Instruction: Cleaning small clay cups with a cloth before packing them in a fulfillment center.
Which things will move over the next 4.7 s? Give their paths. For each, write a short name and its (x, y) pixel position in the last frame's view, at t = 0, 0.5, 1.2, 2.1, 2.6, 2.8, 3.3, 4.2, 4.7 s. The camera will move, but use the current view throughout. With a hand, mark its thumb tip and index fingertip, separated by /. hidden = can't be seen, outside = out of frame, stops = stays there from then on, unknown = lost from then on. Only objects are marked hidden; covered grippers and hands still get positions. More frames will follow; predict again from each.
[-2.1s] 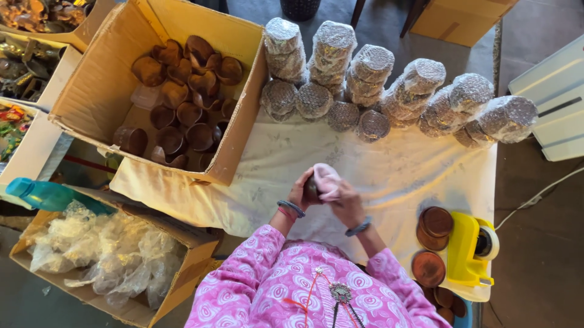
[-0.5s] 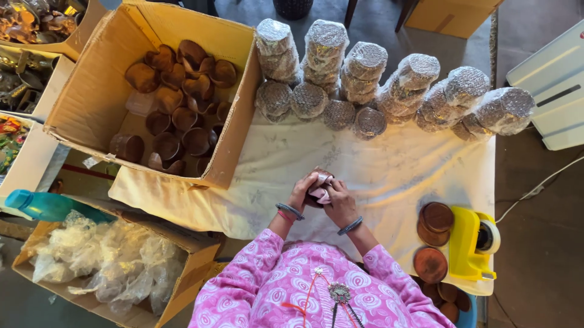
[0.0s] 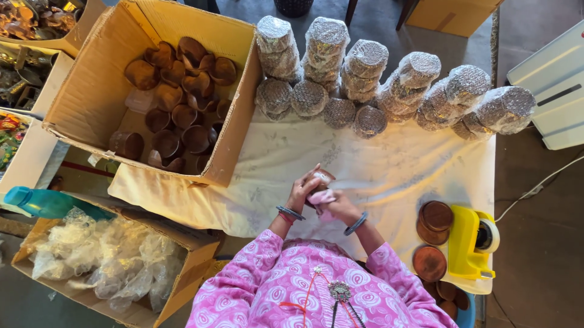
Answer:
small brown clay cup: (318, 186) (324, 184) (336, 174) (332, 166) (329, 168) (324, 169) (342, 183) (337, 188) (335, 181)
pink cloth: (322, 200) (345, 174) (338, 168) (333, 191) (335, 201) (362, 191) (357, 173) (329, 208) (342, 195)
left hand: (317, 179)/(320, 165) (314, 171)/(324, 164) (342, 170)/(334, 156) (317, 159)/(321, 156) (315, 160)/(316, 154) (311, 162)/(317, 159) (333, 171)/(338, 167) (337, 174)/(337, 177) (331, 168)/(346, 176)
right hand: (323, 205)/(318, 202) (338, 182)/(344, 176) (338, 195)/(336, 185) (332, 206)/(333, 186) (330, 212)/(334, 199) (353, 198)/(360, 192) (356, 163)/(348, 164) (328, 213)/(328, 201) (338, 192)/(339, 191)

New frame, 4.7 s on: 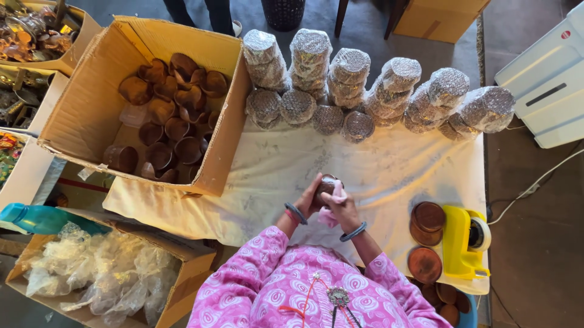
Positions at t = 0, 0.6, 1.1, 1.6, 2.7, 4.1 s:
pink cloth: (332, 201) (330, 190) (328, 214) (335, 187) stops
left hand: (321, 175)/(336, 183) (316, 171)/(328, 174) (313, 174)/(320, 178) (318, 176)/(333, 182) (322, 178)/(334, 176) (315, 175)/(323, 173)
right hand: (329, 199)/(329, 198) (336, 203)/(330, 189) (325, 214)/(320, 200) (326, 185)/(329, 179) (320, 198)/(325, 194) (329, 190)/(337, 182)

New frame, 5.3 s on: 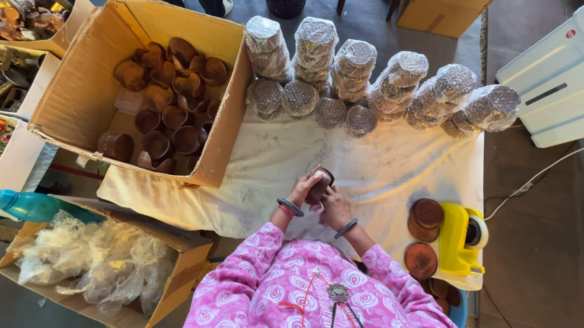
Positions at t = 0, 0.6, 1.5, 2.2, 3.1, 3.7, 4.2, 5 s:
small brown clay cup: (318, 186) (321, 181) (324, 183) (338, 173) (337, 176) (337, 167) (328, 204) (331, 186)
pink cloth: (318, 207) (359, 203) (354, 199) (364, 192) (343, 156) (338, 176) (339, 193) (334, 187)
left hand: (318, 174)/(321, 167) (308, 165)/(314, 167) (323, 178)/(318, 174) (334, 178)/(336, 175) (330, 179)/(333, 174) (335, 167)/(339, 165) (326, 221)/(328, 203) (329, 201)/(332, 198)
right hand: (323, 214)/(316, 198) (378, 187)/(366, 182) (341, 213)/(356, 185) (362, 191)/(368, 187) (343, 152)/(343, 148) (338, 180)/(337, 166) (338, 187)/(339, 179) (336, 189)/(333, 177)

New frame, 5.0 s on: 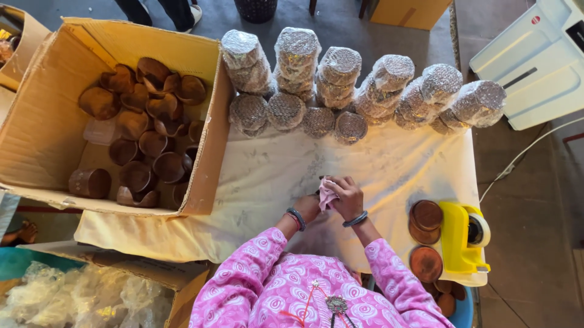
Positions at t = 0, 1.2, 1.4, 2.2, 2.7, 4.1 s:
small brown clay cup: (322, 190) (327, 194) (327, 184) (322, 182) (320, 178) (317, 178)
pink cloth: (327, 193) (332, 186) (333, 181) (324, 188) (321, 186) (319, 184)
left hand: (322, 206)/(325, 202) (335, 213)/(337, 192) (340, 202)/(337, 183) (325, 197)/(325, 183) (322, 190)/(320, 179) (319, 201)/(316, 198)
right hand: (329, 194)/(325, 183) (333, 187)/(337, 175) (332, 182)/(341, 170) (325, 195)/(325, 177) (317, 192)/(323, 178) (322, 190)/(318, 172)

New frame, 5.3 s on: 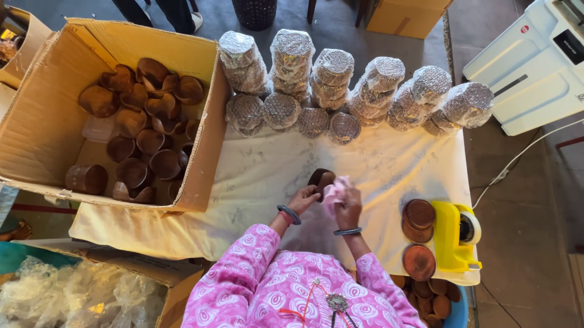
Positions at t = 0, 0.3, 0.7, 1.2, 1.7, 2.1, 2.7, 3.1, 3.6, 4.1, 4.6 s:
small brown clay cup: (320, 182) (309, 189) (316, 183) (316, 184) (320, 193) (323, 198) (325, 187) (317, 185) (317, 185) (317, 185) (306, 189)
pink cloth: (335, 193) (312, 179) (321, 178) (322, 184) (331, 200) (339, 181) (350, 204) (340, 171) (328, 179) (321, 177) (307, 181)
left hand: (321, 194)/(325, 192) (313, 193)/(318, 189) (316, 192)/(321, 188) (317, 202)/(322, 196) (325, 201)/(327, 192) (325, 205)/(331, 197) (317, 200)/(322, 198) (301, 198)/(301, 181) (294, 197)/(293, 189) (296, 199)/(296, 191) (300, 182)/(299, 167)
right hand: (337, 195)/(337, 182) (315, 180)/(316, 164) (322, 176)/(324, 162) (325, 183)/(328, 170) (334, 190)/(333, 186) (341, 172)/(334, 176) (355, 194)/(359, 188) (343, 174)/(344, 164) (312, 199)/(312, 183) (328, 201)/(314, 187) (306, 190)/(304, 180)

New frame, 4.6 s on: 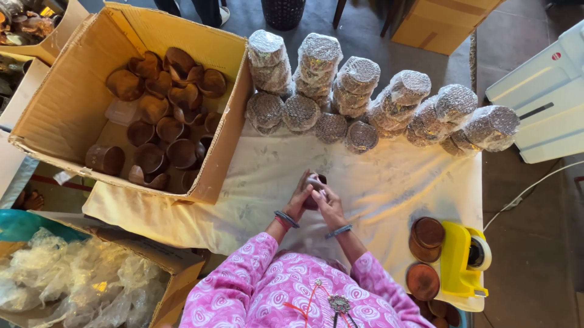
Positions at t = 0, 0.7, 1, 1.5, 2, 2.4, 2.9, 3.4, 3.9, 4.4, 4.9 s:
pink cloth: (316, 184) (313, 186) (324, 186) (324, 191) (329, 182) (322, 184) (321, 196) (314, 193) (324, 170) (329, 187) (339, 181)
left hand: (309, 185)/(309, 170) (310, 189)/(313, 171) (308, 180)/(321, 176) (314, 177)/(319, 162) (313, 183)/(319, 161) (302, 171)/(320, 167) (303, 170)/(320, 165) (309, 170)/(323, 170) (307, 171)/(321, 177) (314, 178)/(327, 179) (313, 178)/(324, 179)
right hand: (314, 193)/(312, 183) (316, 200)/(318, 194) (321, 187)/(319, 177) (326, 184)/(326, 172) (331, 182)/(327, 175) (319, 195)/(319, 180) (318, 197)/(317, 185) (315, 195)/(311, 187) (328, 186)/(330, 172) (326, 187)/(329, 180) (336, 184)/(341, 175)

